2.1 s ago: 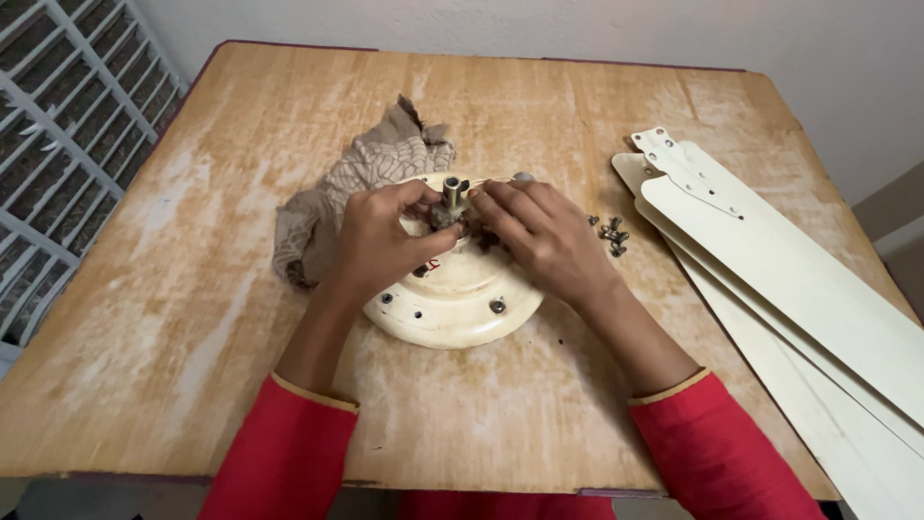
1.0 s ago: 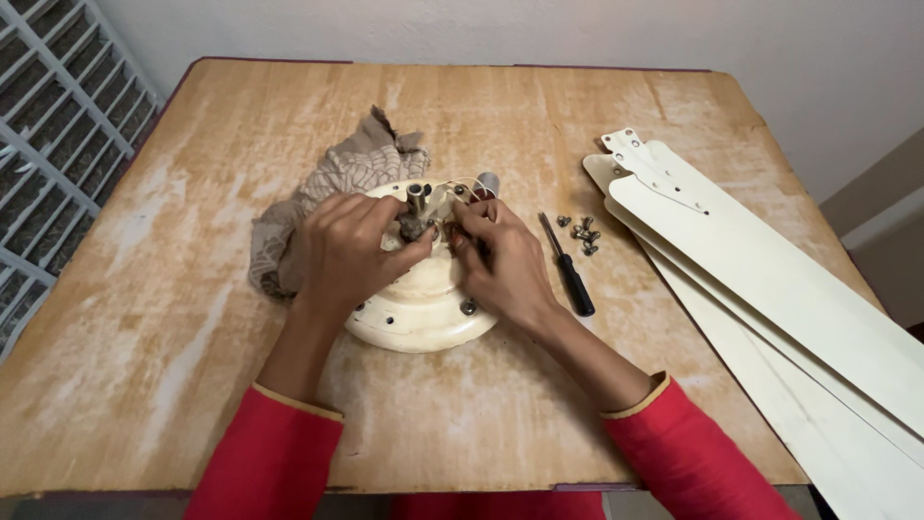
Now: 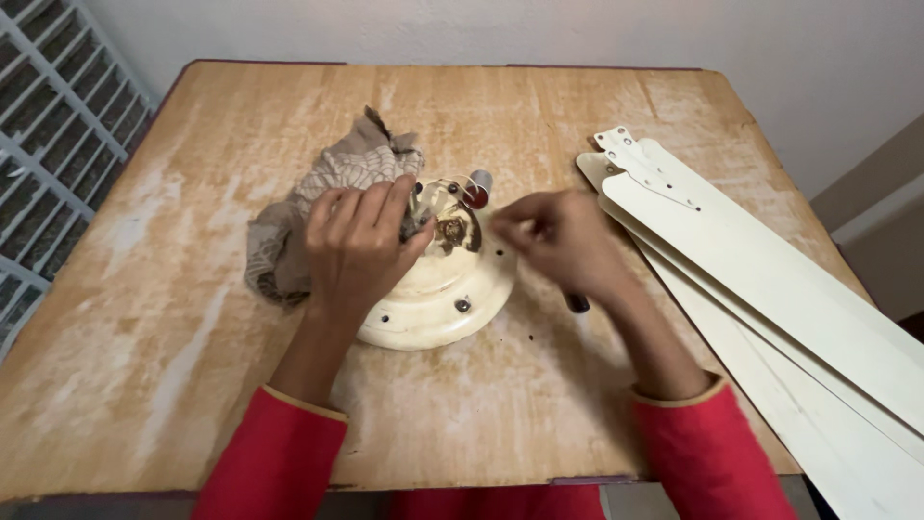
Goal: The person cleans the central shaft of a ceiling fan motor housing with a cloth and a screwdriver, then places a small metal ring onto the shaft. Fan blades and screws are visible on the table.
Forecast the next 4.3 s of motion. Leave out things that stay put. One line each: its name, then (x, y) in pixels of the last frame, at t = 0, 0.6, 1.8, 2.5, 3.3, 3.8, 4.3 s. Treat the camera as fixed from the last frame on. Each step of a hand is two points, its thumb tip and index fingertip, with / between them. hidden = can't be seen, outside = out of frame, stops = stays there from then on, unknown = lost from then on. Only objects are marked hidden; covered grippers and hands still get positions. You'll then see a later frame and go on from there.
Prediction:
black-handled screwdriver: (572, 293) (558, 261) (492, 275) (481, 281) (481, 273) (484, 266) (484, 275)
right hand: (498, 226)/(492, 223) (568, 280)/(587, 280) (511, 295)/(530, 279) (497, 311)/(507, 300) (499, 298)/(508, 289) (503, 294)/(522, 271) (497, 297)/(531, 296)

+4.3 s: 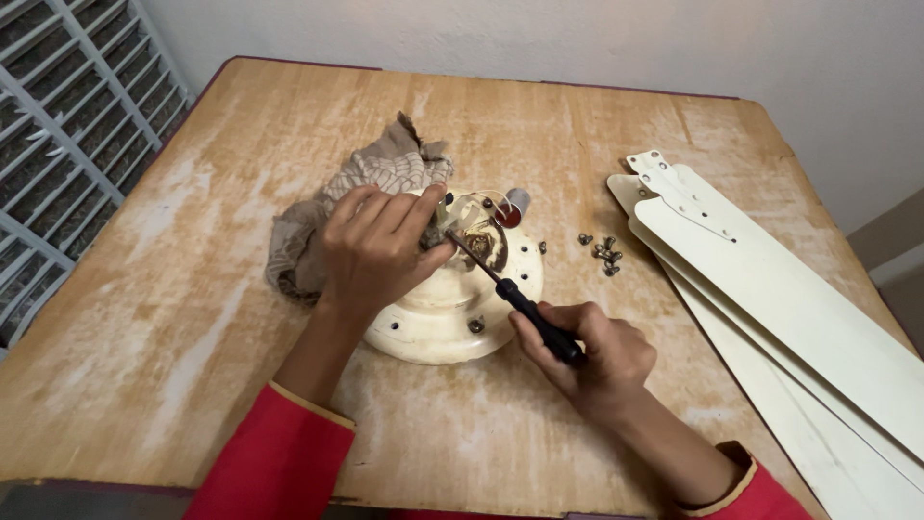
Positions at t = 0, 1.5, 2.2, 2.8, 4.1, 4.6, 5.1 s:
right hand: (521, 316)/(556, 317) (512, 322)/(534, 296) (522, 302)/(555, 309) (534, 303)/(552, 288) (517, 308)/(536, 287) (527, 316)/(533, 292) (541, 307)/(542, 286)

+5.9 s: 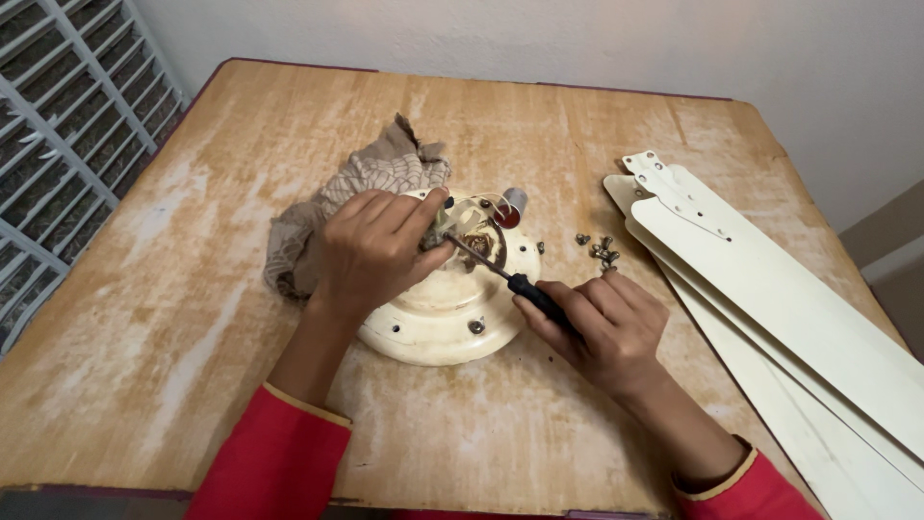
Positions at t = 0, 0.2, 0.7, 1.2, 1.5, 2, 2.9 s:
right hand: (525, 299)/(548, 287) (520, 302)/(544, 291) (522, 302)/(542, 290) (515, 301)/(537, 287) (523, 303)/(531, 286) (509, 301)/(538, 286) (508, 301)/(522, 284)

